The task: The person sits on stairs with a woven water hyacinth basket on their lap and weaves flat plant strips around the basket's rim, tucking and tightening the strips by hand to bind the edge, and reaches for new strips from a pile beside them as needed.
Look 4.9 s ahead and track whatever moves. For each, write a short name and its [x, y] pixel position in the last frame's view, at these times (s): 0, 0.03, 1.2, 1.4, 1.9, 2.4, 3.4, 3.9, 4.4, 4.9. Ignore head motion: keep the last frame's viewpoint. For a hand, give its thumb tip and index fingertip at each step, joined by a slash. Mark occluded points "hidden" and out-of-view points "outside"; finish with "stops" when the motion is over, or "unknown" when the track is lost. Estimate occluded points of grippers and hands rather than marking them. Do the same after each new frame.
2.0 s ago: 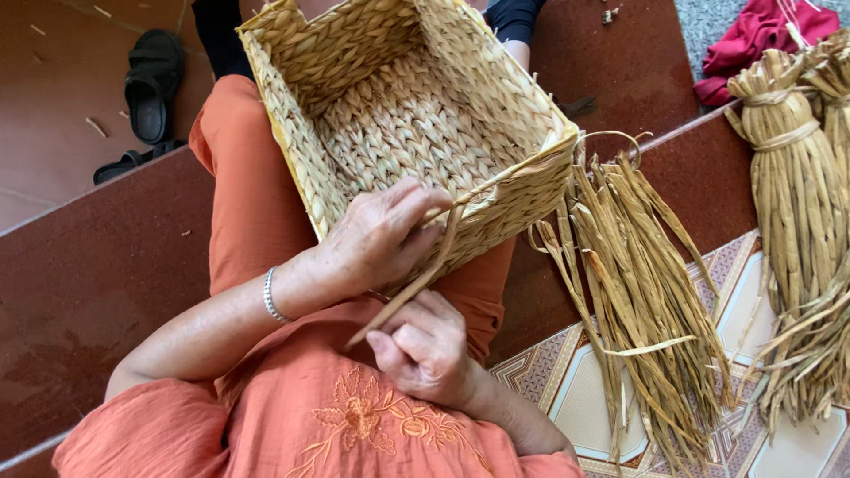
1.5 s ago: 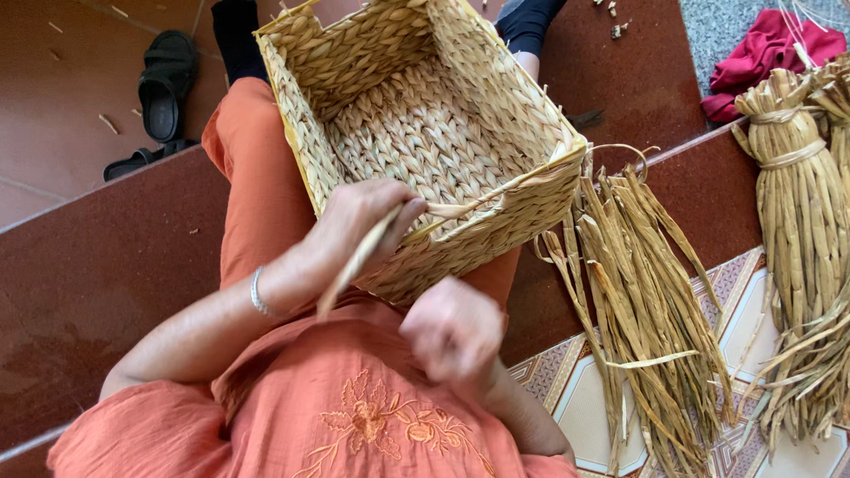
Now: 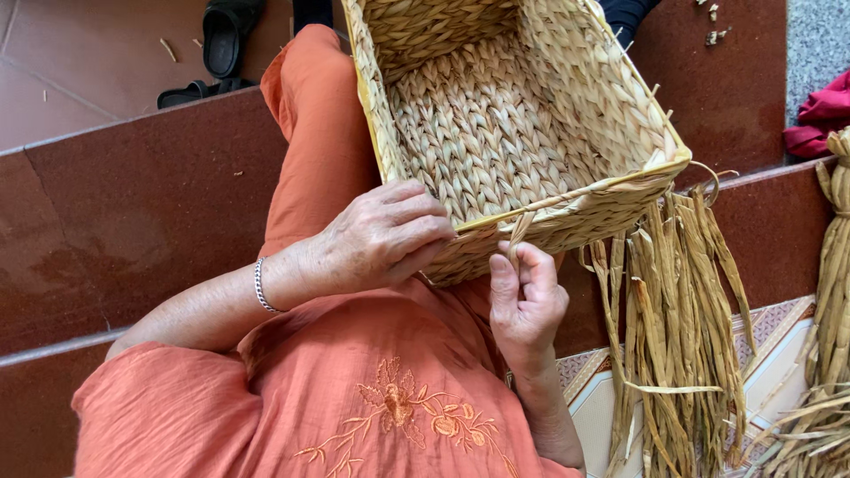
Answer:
woven water hyacinth basket: [505, 122] [503, 122] [443, 90] [452, 96] [448, 91] [451, 99] [457, 114] [477, 94] [510, 120] [519, 116]
flat dried plant strip: [518, 234] [516, 234] [454, 243] [452, 249] [445, 240] [436, 240] [455, 262] [471, 283] [443, 172] [488, 219]
left hand: [443, 247]/[449, 233] [441, 248]/[446, 234] [356, 213]/[355, 193] [366, 225]/[371, 201] [363, 243]/[370, 224] [385, 220]/[394, 212] [410, 223]/[405, 215] [453, 246]/[496, 213] [479, 207]/[466, 208] [503, 203]/[477, 207]
right hand: [495, 257]/[508, 248] [490, 257]/[507, 246] [444, 244]/[409, 229] [440, 250]/[409, 234] [435, 243]/[412, 229] [444, 251]/[410, 224] [445, 274]/[420, 246] [467, 292]/[488, 292] [521, 259]/[529, 238] [526, 235]/[528, 221]

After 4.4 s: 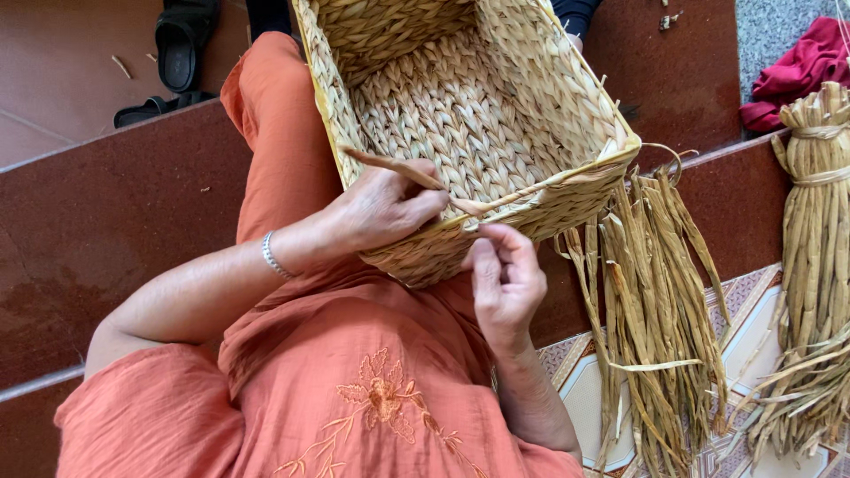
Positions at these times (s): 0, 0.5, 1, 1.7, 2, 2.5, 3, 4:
woven water hyacinth basket: [460, 122] [468, 118] [488, 105] [461, 93] [458, 97] [471, 97] [477, 112] [507, 110]
flat dried plant strip: [405, 173] [450, 212] [510, 224] [464, 284] [411, 271] [463, 149] [495, 219] [480, 266]
left hand: [440, 202]/[429, 204] [461, 196]/[439, 202] [516, 210]/[496, 205] [452, 268]/[488, 225] [469, 238]/[472, 220] [491, 202]/[484, 183] [499, 212]/[492, 213] [484, 238]/[511, 209]
right hand: [480, 245]/[486, 226] [483, 223]/[484, 211] [500, 234]/[519, 227] [442, 277]/[456, 287] [425, 310]/[442, 318] [489, 241]/[492, 250] [493, 232]/[503, 215] [465, 275]/[480, 295]

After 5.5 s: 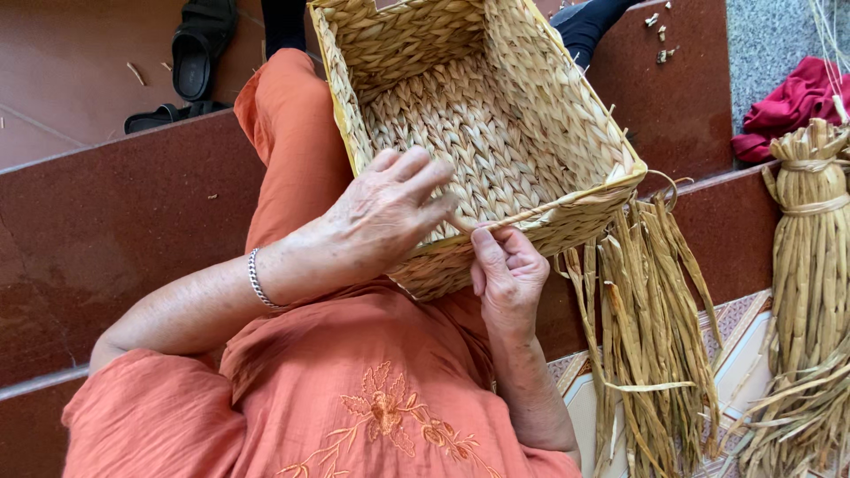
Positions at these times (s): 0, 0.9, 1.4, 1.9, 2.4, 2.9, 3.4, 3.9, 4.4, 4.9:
woven water hyacinth basket: [470, 135] [474, 143] [475, 144] [474, 138] [475, 136] [479, 135] [487, 141] [481, 138] [488, 140] [481, 141]
flat dried plant strip: [457, 222] [454, 224] [459, 224] [462, 226] [452, 271] [472, 276] [472, 267] [462, 271] [454, 299] [444, 298]
left hand: [435, 224]/[449, 199] [440, 229]/[460, 214] [455, 239]/[461, 224] [455, 237]/[469, 220] [464, 234]/[472, 231] [459, 270]/[481, 221] [445, 278]/[476, 224] [455, 264]/[472, 236] [445, 291]/[466, 274] [449, 274]/[455, 262]
right hand: [480, 234]/[475, 230] [460, 247]/[476, 234] [462, 250]/[499, 233] [451, 255]/[468, 248] [464, 291]/[470, 295] [521, 290]/[494, 306] [472, 277]/[482, 304] [454, 285]/[460, 309] [496, 249]/[502, 231] [465, 240]/[475, 228]

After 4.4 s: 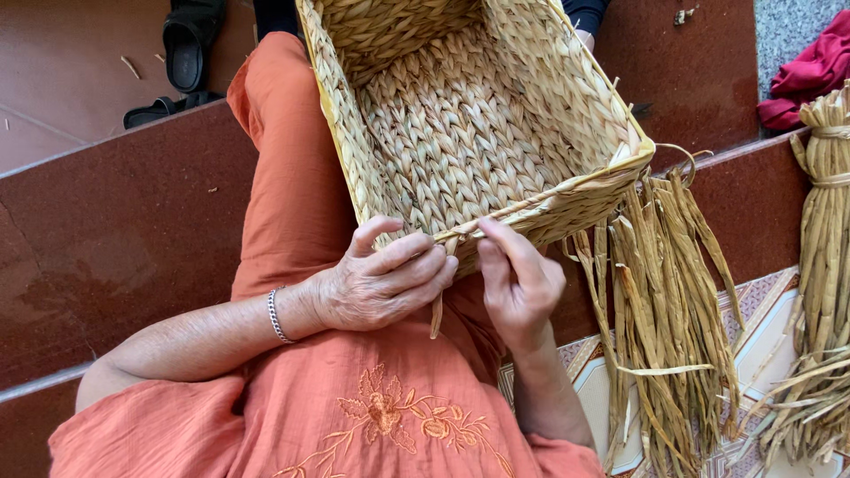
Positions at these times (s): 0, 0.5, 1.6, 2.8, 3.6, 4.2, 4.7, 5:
woven water hyacinth basket: [470, 119] [463, 121] [455, 122] [450, 124] [451, 127] [450, 124] [445, 125] [439, 127]
flat dried plant strip: [440, 292] [427, 292] [434, 214] [438, 260] [416, 282] [414, 232] stops
left hand: [431, 283]/[451, 266] [433, 267]/[437, 254] [415, 192]/[423, 185] [413, 235]/[438, 208] [417, 275]/[430, 250] [408, 218]/[414, 208] [396, 234]/[406, 226] [400, 226]/[408, 215]
right hand: [483, 238]/[489, 218] [450, 230]/[460, 216] [437, 252]/[443, 241] [449, 272]/[455, 277] [397, 300]/[407, 304] [431, 237]/[444, 226] [412, 261]/[419, 245] [415, 260]/[410, 251]

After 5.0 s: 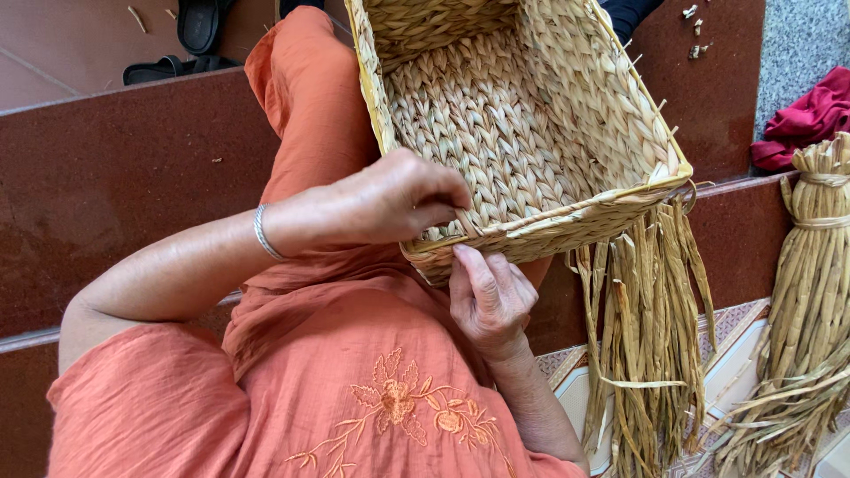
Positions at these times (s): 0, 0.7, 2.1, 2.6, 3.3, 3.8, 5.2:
flat dried plant strip: [465, 222] [464, 229] [461, 265] [468, 259] [470, 237] [469, 240] [464, 246]
left hand: [451, 216]/[462, 207] [455, 233]/[460, 219] [452, 263]/[457, 244] [463, 258]/[467, 240] [447, 231]/[468, 222] [454, 231]/[469, 227] [452, 238]/[451, 235]
right hand: [461, 253]/[466, 243] [458, 256]/[462, 252] [459, 285]/[466, 289] [473, 271]/[485, 272] [469, 265]/[470, 249] [468, 268]/[464, 253] [466, 272]/[462, 257]

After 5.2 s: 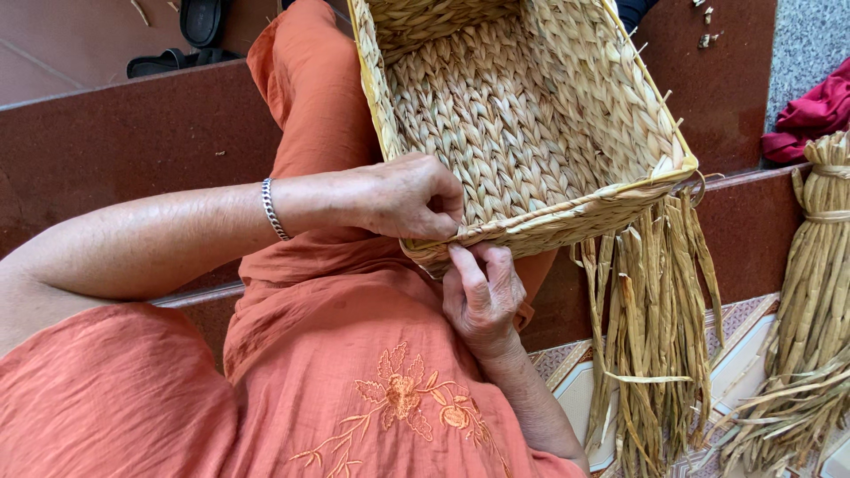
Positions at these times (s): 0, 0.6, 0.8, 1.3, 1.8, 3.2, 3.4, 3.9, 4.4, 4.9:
woven water hyacinth basket: [515, 117] [515, 112] [521, 100] [519, 84] [531, 115] [600, 75] [612, 109] [648, 123] [656, 153] [650, 139]
flat dried plant strip: [458, 232] [457, 236] [466, 226] [465, 234] [658, 222] stops
left hand: [447, 226]/[447, 224] [440, 225]/[449, 227] [448, 220]/[454, 218] [460, 244]/[451, 228] [372, 177]/[406, 129] [550, 208]/[574, 192] [510, 229]/[534, 211] [516, 213]/[553, 180] [520, 223]/[552, 184] [524, 287]/[551, 287]
right hand: [462, 260]/[456, 244] [451, 245]/[469, 244] [459, 239]/[472, 244] [457, 249]/[469, 251] [560, 239]/[617, 228] [670, 165]/[688, 147] [632, 200]/[649, 186] [622, 313]/[646, 315] [636, 289]/[636, 291] [596, 288]/[610, 290]

